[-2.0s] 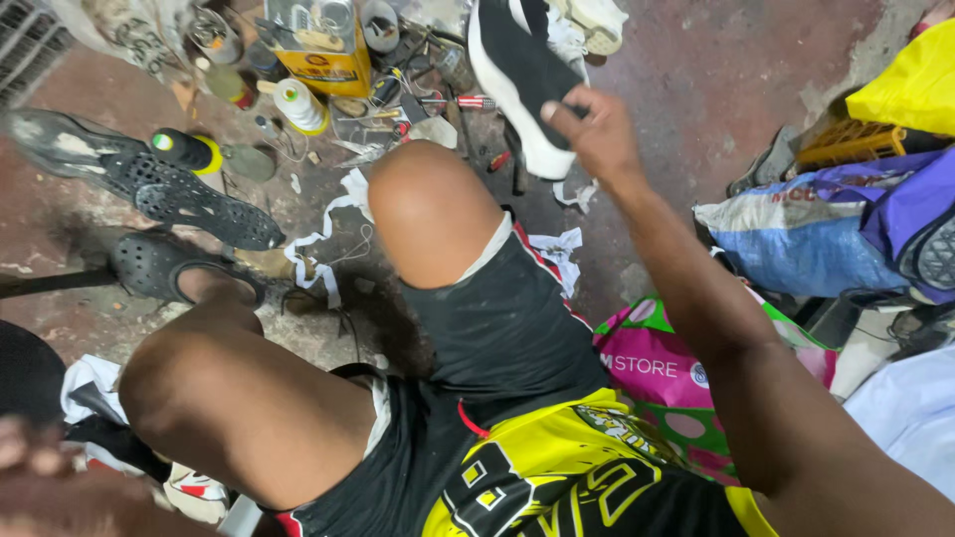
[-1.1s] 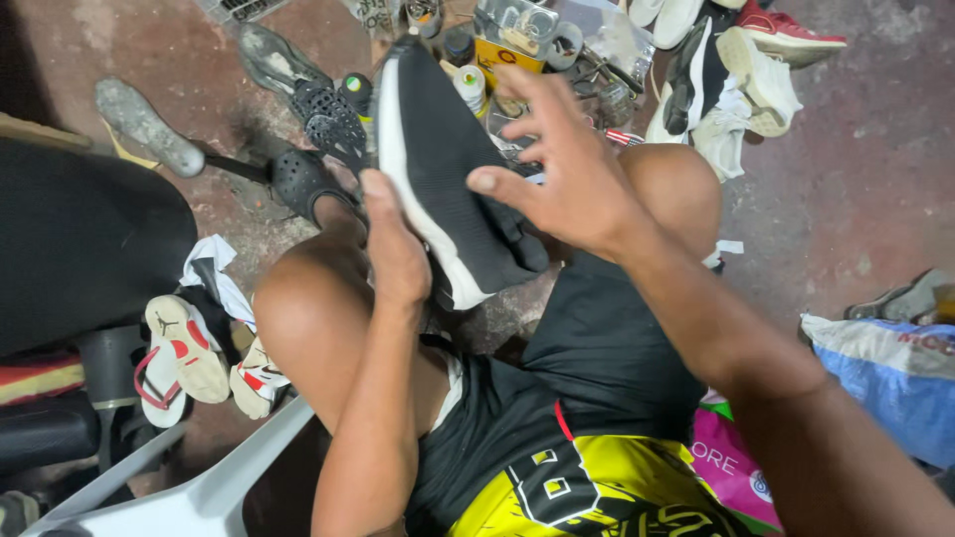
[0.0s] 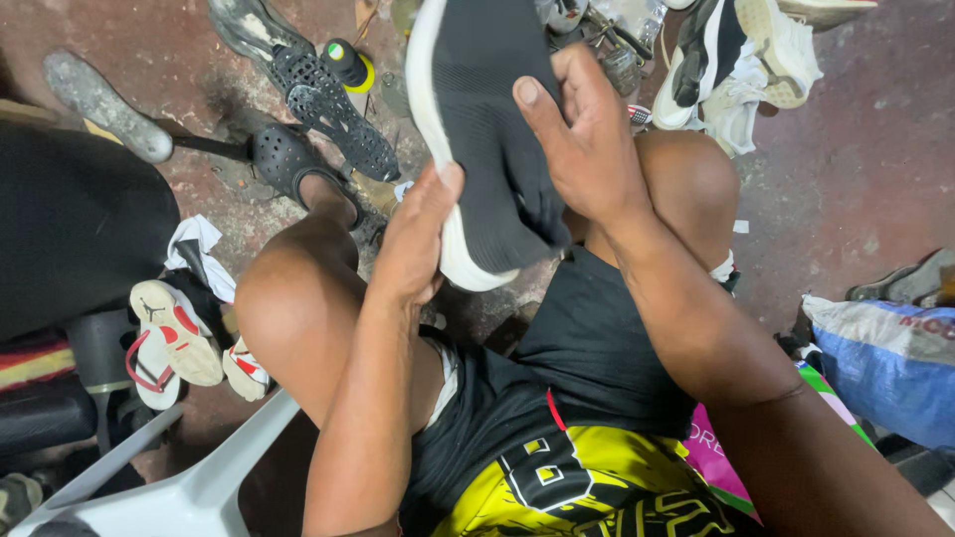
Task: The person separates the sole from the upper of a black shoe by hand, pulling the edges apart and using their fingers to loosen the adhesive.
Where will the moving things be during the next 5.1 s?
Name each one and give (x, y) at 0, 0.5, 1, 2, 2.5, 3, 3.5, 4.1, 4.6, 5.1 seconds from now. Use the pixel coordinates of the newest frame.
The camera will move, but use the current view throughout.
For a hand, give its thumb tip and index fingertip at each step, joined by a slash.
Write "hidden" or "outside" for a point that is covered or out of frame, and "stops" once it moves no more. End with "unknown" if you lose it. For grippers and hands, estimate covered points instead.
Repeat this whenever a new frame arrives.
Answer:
black knit shoe with white sole: (480, 127) (430, 125) (344, 116) (413, 159) (463, 99) (444, 114) (439, 117) (418, 170) (409, 176) (435, 241)
left hand: (448, 167)/(479, 145) (391, 162)/(435, 156) (337, 203)/(376, 143) (420, 192)/(341, 132) (478, 200)/(415, 206) (445, 185)/(417, 220) (432, 184)/(407, 219) (446, 191)/(426, 188) (416, 185)/(418, 194) (412, 251)/(392, 207)
right hand: (520, 88)/(523, 70) (460, 227)/(505, 198) (465, 190)/(420, 197) (454, 206)/(457, 175) (479, 143)/(485, 128) (469, 156)/(469, 156) (470, 164)/(456, 144) (461, 203)/(456, 147) (460, 190)/(478, 179) (466, 232)/(474, 188)

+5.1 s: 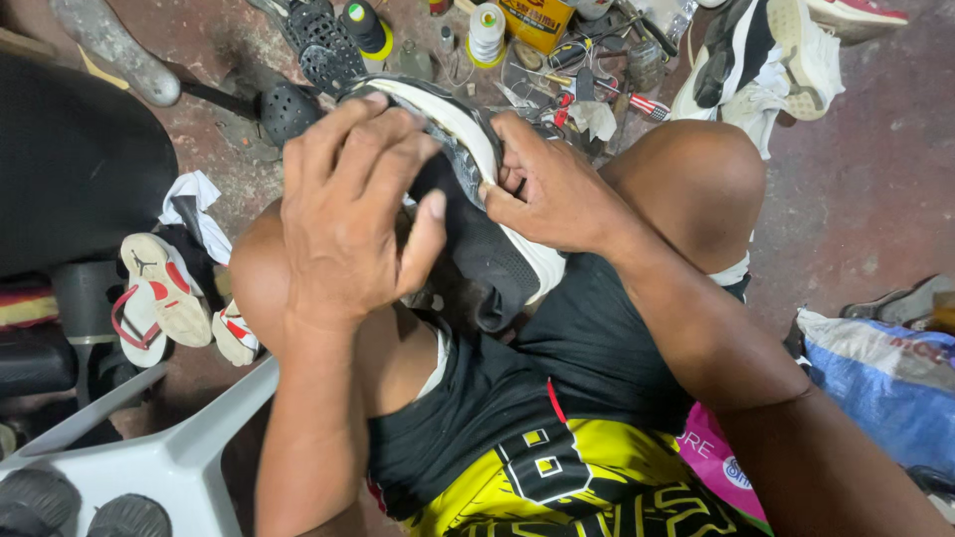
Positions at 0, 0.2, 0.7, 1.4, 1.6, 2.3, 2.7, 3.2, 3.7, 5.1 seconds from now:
black knit shoe with white sole: (455, 194) (435, 220) (423, 219) (451, 233) (456, 239) (439, 237) (413, 209) (403, 197) (398, 207) (398, 260)
left hand: (436, 196)/(422, 147) (441, 244)/(402, 165) (458, 254)/(394, 171) (443, 244)/(415, 215) (448, 245)/(418, 211) (400, 243)/(370, 231) (550, 281)/(519, 204) (507, 220)/(493, 202) (502, 212)/(481, 199) (520, 248)/(501, 238)
right hand: (483, 193)/(497, 148) (470, 211)/(471, 151) (452, 197)/(444, 143) (466, 203)/(436, 152) (466, 202)/(428, 157) (562, 159)/(525, 140) (529, 114)/(514, 127) (502, 99)/(479, 127) (545, 168)/(519, 106) (533, 191)/(490, 156)

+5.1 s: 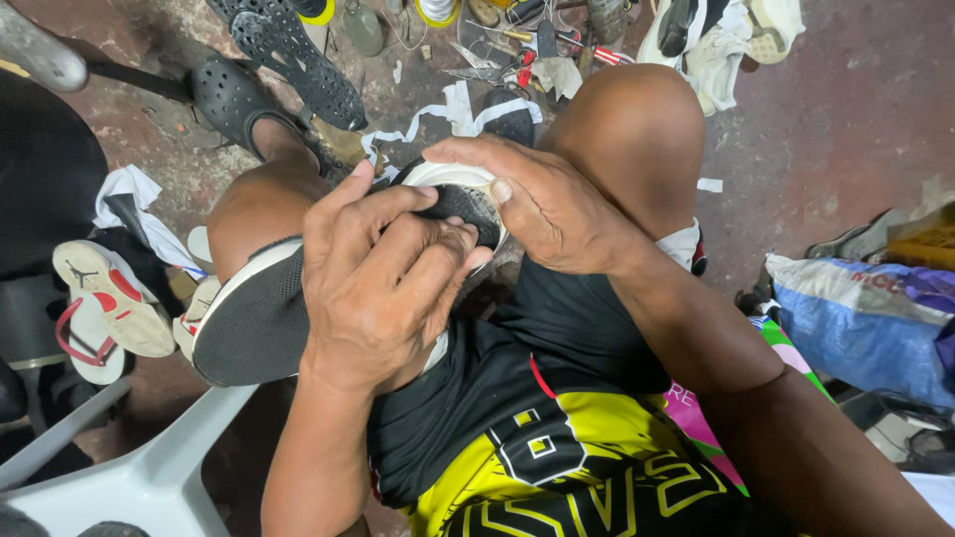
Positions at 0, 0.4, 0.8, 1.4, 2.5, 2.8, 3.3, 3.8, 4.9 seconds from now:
black knit shoe with white sole: (351, 276) (334, 275) (349, 283) (374, 351) (384, 330) (387, 333) (448, 399) (432, 329) (455, 321)
left hand: (486, 251)/(464, 243) (480, 255)/(452, 251) (474, 333)/(425, 321) (305, 413)/(226, 387) (348, 425)/(232, 370) (339, 419)/(244, 379) (412, 421)/(369, 344) (297, 290)/(304, 258) (265, 247)/(331, 232)
right hand: (495, 187)/(444, 147) (499, 185)/(441, 153) (479, 262)/(436, 147) (500, 272)/(446, 181) (507, 275)/(454, 180) (515, 284)/(458, 180) (482, 379)/(397, 299) (464, 298)/(410, 247) (469, 231)/(412, 296)

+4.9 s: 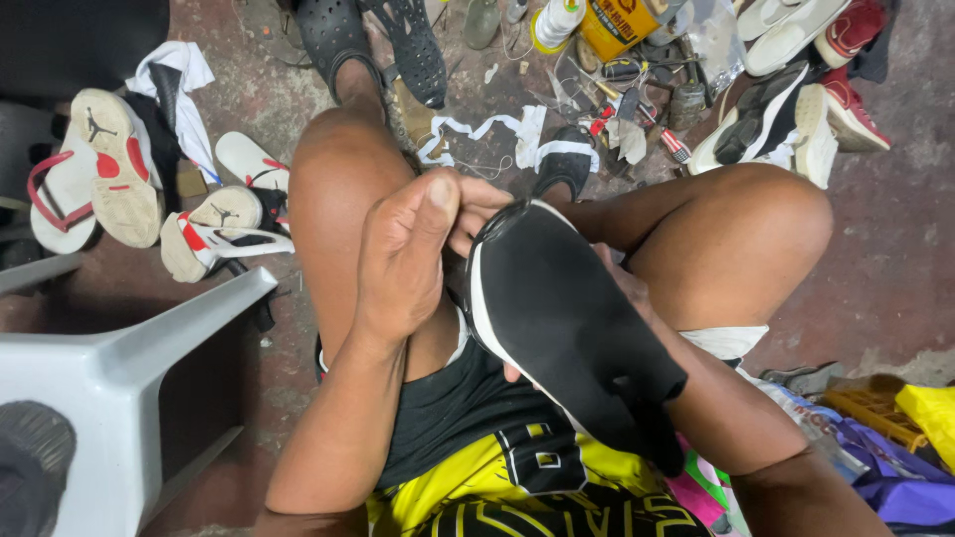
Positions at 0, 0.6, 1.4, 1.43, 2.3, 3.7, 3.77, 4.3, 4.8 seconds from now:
black knit shoe with white sole: (575, 328) (608, 288) (598, 203) (598, 197) (552, 163) (609, 130) (603, 126) (610, 130) (608, 116)
left hand: (455, 189)/(502, 199) (530, 222)/(550, 141) (568, 248)/(541, 166) (566, 247)/(535, 165) (534, 231)/(513, 150) (585, 222)/(545, 131) (584, 225)/(547, 132) (579, 212)/(549, 125) (571, 204)/(528, 118)
right hand: (607, 250)/(504, 287) (644, 222)/(538, 253) (641, 229)/(664, 123) (608, 227)/(657, 119) (615, 199)/(696, 127) (601, 225)/(683, 181) (603, 212)/(675, 178) (617, 192)/(659, 172) (607, 211)/(667, 179)

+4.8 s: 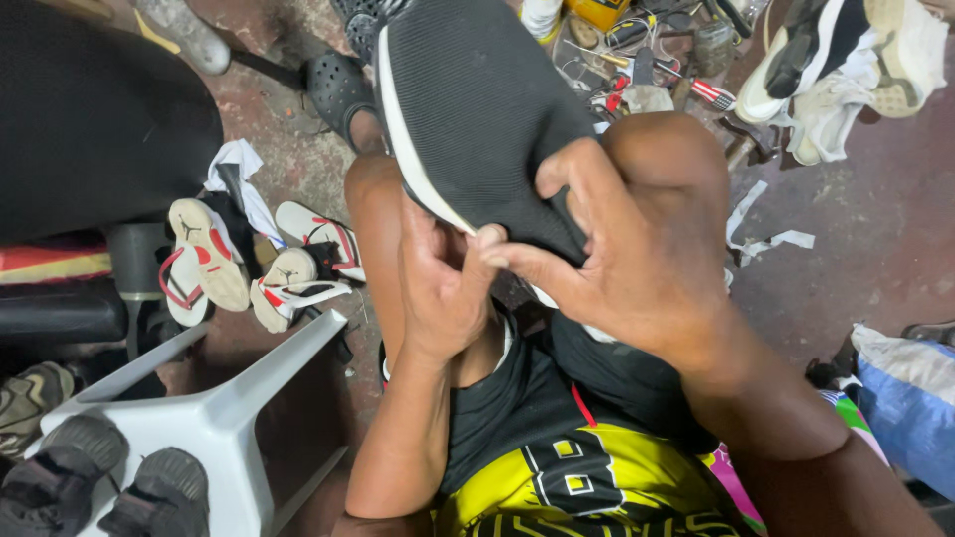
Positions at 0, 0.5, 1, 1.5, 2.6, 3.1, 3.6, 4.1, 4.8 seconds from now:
black knit shoe with white sole: (492, 149) (510, 166) (496, 157) (502, 210) (508, 312) (502, 311) (478, 299) (461, 294) (511, 287)
left hand: (491, 235)/(440, 163) (494, 232)/(457, 153) (480, 228)/(436, 159) (480, 248)/(456, 199) (468, 322)/(435, 269) (462, 313)/(434, 263) (422, 295)/(419, 243) (403, 288)/(394, 238) (481, 288)/(442, 241)
right hand: (502, 243)/(549, 201) (521, 204)/(579, 212) (477, 239)/(568, 202) (499, 265)/(573, 269) (493, 310)/(522, 315) (518, 298)/(559, 305) (648, 251)/(656, 276) (693, 38)/(702, 83) (490, 274)/(511, 158)

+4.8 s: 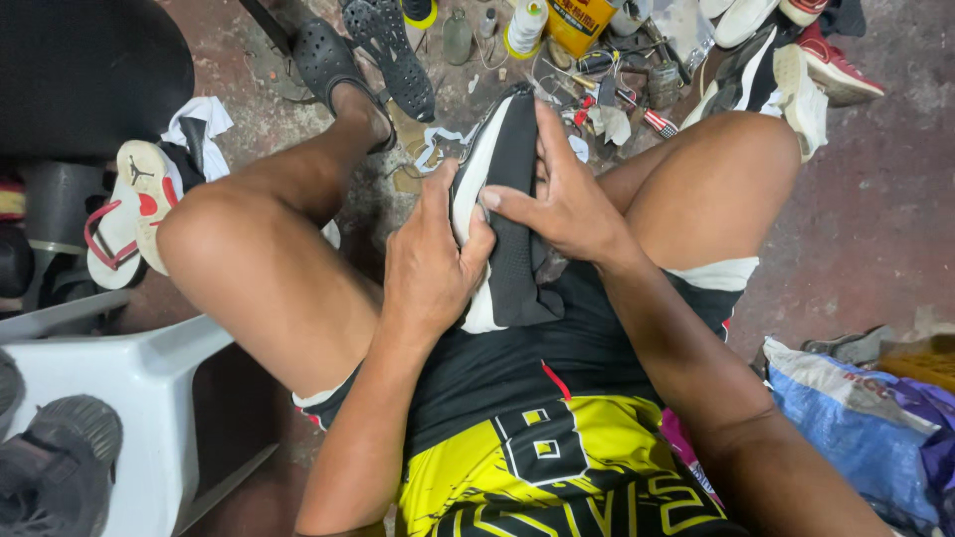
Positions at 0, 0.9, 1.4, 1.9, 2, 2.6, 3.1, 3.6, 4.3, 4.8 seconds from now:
black knit shoe with white sole: (507, 216) (484, 195) (500, 179) (500, 208) (501, 218) (512, 176) (541, 168) (532, 172) (544, 179) (537, 179)
left hand: (480, 211)/(448, 158) (448, 163)/(445, 158) (470, 182)/(449, 145) (472, 192)/(474, 161) (476, 198)/(479, 170) (510, 211)/(474, 154) (546, 222)/(531, 221) (552, 233)/(537, 220) (592, 202)/(567, 132) (592, 163)/(556, 112)
right hand: (490, 200)/(517, 98) (480, 200)/(501, 111) (492, 160)/(533, 86) (598, 117)/(513, 110) (600, 136)/(500, 125) (605, 121)/(535, 116) (718, 185)/(620, 113) (621, 195)/(625, 86) (616, 199)/(650, 125) (602, 198)/(633, 134)

